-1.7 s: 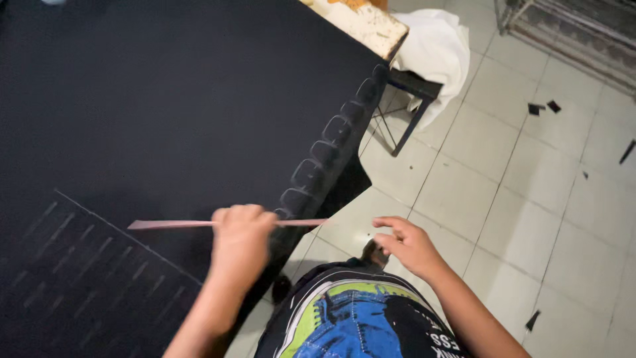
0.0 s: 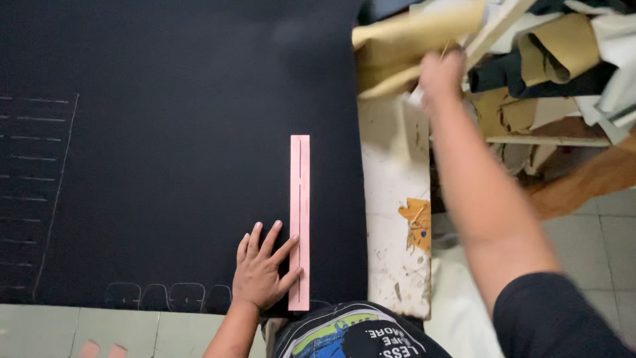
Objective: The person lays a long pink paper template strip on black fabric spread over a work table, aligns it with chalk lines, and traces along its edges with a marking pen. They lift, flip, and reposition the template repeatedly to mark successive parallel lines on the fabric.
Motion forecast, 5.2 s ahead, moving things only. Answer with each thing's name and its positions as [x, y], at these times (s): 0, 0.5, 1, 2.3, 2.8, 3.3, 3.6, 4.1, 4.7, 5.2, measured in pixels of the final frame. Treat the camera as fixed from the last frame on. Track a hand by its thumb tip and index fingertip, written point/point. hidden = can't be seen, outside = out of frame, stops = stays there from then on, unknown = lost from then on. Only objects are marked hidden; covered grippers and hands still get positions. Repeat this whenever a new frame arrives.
long pink paper template strip: [299, 222] [296, 226] [295, 224] [350, 211] [346, 211] [347, 211] [347, 209] [347, 210] [266, 275] [266, 287]
thin gold marking pen: [444, 50] hidden hidden [370, 246] [370, 241] [373, 240] [371, 239] [373, 242] [307, 261] [312, 266]
bundle of tan and pink pattern sheets: [417, 48] [388, 31] [359, 16] hidden hidden hidden hidden hidden hidden hidden
left hand: [302, 269]/[296, 236] [297, 270]/[291, 239] [291, 266]/[288, 238] [302, 267]/[307, 248] [183, 280]/[186, 269] [287, 282]/[285, 264] [331, 279]/[332, 249] [307, 268]/[311, 254] [187, 310]/[170, 294] [183, 297]/[173, 281]

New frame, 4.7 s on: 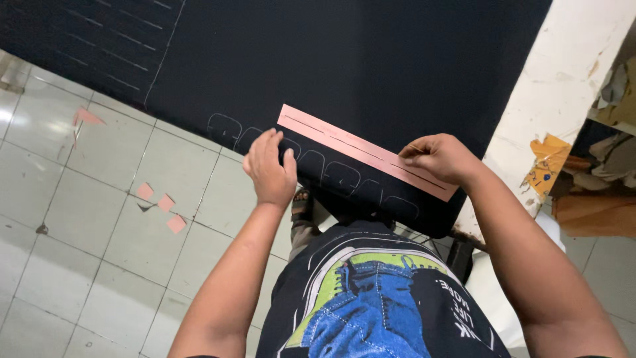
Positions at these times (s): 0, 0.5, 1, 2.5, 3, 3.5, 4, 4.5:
long pink paper template strip: [366, 152] [368, 160] [368, 163] [365, 170] [363, 173] [368, 174] [385, 181] [396, 185]
thin gold marking pen: [412, 152] [418, 157] [426, 158] [469, 220] [467, 225] [440, 214] [375, 185] [324, 167]
left hand: [292, 154]/[281, 134] [291, 141]/[286, 124] [293, 132]/[287, 117] [288, 140]/[285, 126] [286, 142]/[283, 129] [290, 144]/[287, 130] [305, 147]/[303, 136] [316, 150]/[313, 138]
right hand: [408, 160]/[402, 157] [409, 167]/[409, 162] [417, 171]/[420, 161] [471, 223]/[468, 219] [462, 226]/[461, 220] [433, 216]/[432, 211] [368, 191]/[368, 185] [323, 174]/[317, 166]

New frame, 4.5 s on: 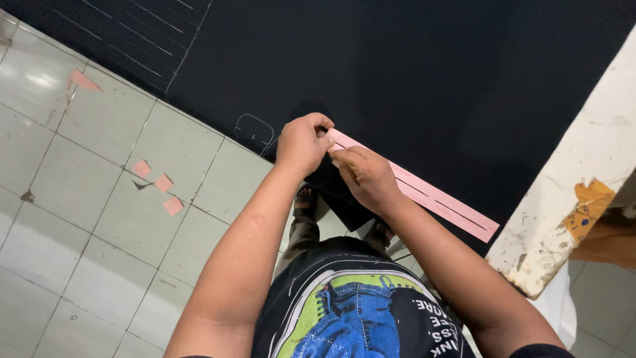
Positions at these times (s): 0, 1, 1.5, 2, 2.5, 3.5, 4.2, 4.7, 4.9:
long pink paper template strip: [409, 185] [518, 136] [479, 129] [473, 132] [474, 128] [482, 134] [482, 134] [486, 135] [487, 136]
thin gold marking pen: [340, 156] [430, 165] [469, 169] [462, 174] [458, 175] [468, 195] [465, 191] [468, 203] [468, 205]
left hand: [332, 138]/[330, 125] [370, 120]/[375, 101] [424, 187]/[446, 150] [419, 194]/[440, 158] [420, 194]/[441, 160] [428, 194]/[450, 161] [426, 196]/[450, 161] [427, 200]/[451, 163] [428, 201]/[453, 163]
right hand: [338, 164]/[333, 155] [493, 191]/[492, 186] [456, 176]/[462, 169] [450, 181]/[459, 174] [449, 181]/[458, 174] [456, 200]/[464, 181] [457, 199]/[460, 181] [463, 209]/[458, 200] [461, 211]/[457, 202]

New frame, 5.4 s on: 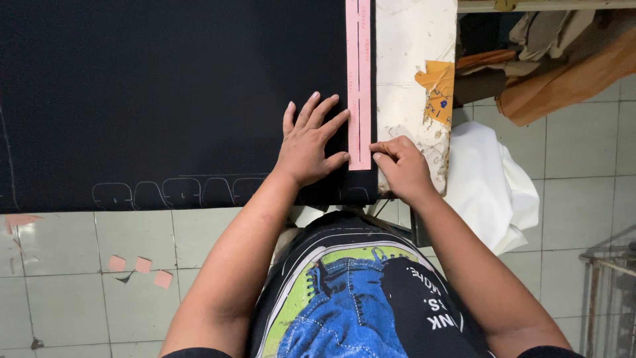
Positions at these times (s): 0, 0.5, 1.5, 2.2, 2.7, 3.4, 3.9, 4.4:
long pink paper template strip: [359, 72] [360, 69] [362, 70] [363, 74] [365, 89] [370, 88] [370, 86] [369, 78]
thin gold marking pen: hidden hidden hidden hidden hidden outside outside [395, 30]
left hand: [347, 159]/[347, 112] [349, 159]/[349, 112] [349, 158]/[350, 113] [363, 108]/[372, 26] [363, 102]/[369, 13] [367, 104]/[371, 4] [364, 99]/[372, 10] [367, 123]/[367, 62]
right hand: [378, 157]/[373, 149] [377, 158]/[373, 147] [374, 156]/[374, 140] [375, 163]/[375, 131] [426, 24]/[423, 38] outside outside [393, 30]/[391, 29]

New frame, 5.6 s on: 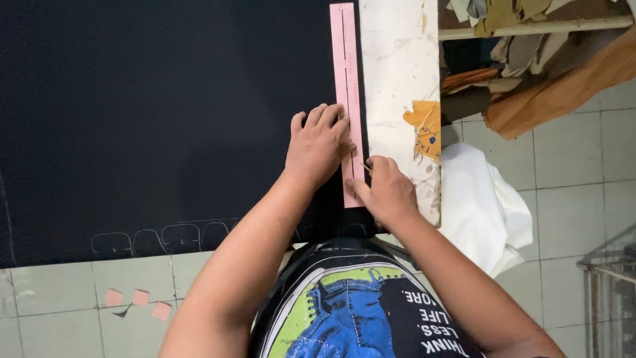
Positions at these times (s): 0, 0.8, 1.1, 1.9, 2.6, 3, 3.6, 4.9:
long pink paper template strip: [349, 106] [331, 105] [343, 110] [347, 112] [349, 112] [346, 109] [344, 109] [351, 116]
thin gold marking pen: [368, 168] [342, 166] [368, 172] hidden hidden hidden hidden [377, 116]
left hand: [351, 149]/[347, 119] [335, 128]/[326, 114] [341, 133]/[327, 106] [338, 137]/[341, 103] [340, 136]/[343, 101] [338, 137]/[340, 100] [338, 140]/[337, 103] [352, 161]/[356, 129]
right hand: [353, 180]/[371, 161] [333, 178]/[343, 157] [357, 174]/[358, 167] [359, 177]/[356, 172] [365, 187]/[366, 174] [363, 202]/[361, 176] [359, 210]/[360, 178] [374, 114]/[373, 110]

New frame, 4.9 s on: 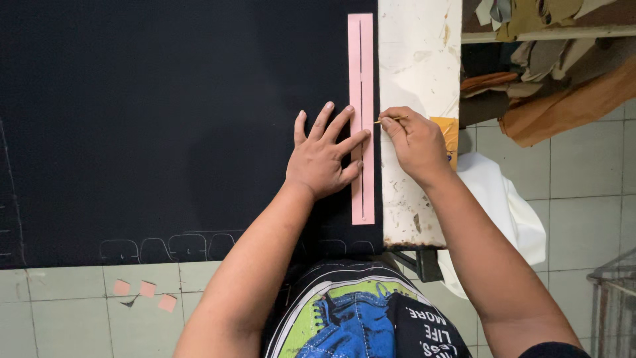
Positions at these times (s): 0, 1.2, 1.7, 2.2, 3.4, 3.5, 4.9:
long pink paper template strip: [362, 119] [365, 119] [367, 121] [369, 131] [369, 138] [370, 137] [376, 139]
thin gold marking pen: [389, 120] [387, 116] [380, 104] [388, 71] [374, 127] [373, 127] [379, 21]
left hand: [361, 165]/[367, 133] [364, 166]/[370, 133] [366, 168]/[372, 136] [368, 178]/[373, 147] [368, 184]/[371, 154] [369, 184]/[371, 152] [374, 187]/[378, 156]
right hand: [386, 119]/[385, 114] [382, 118]/[381, 113] [375, 105]/[376, 99] [383, 73]/[380, 74] [371, 130]/[368, 128] [368, 129]/[366, 128] [383, 15]/[378, 19]

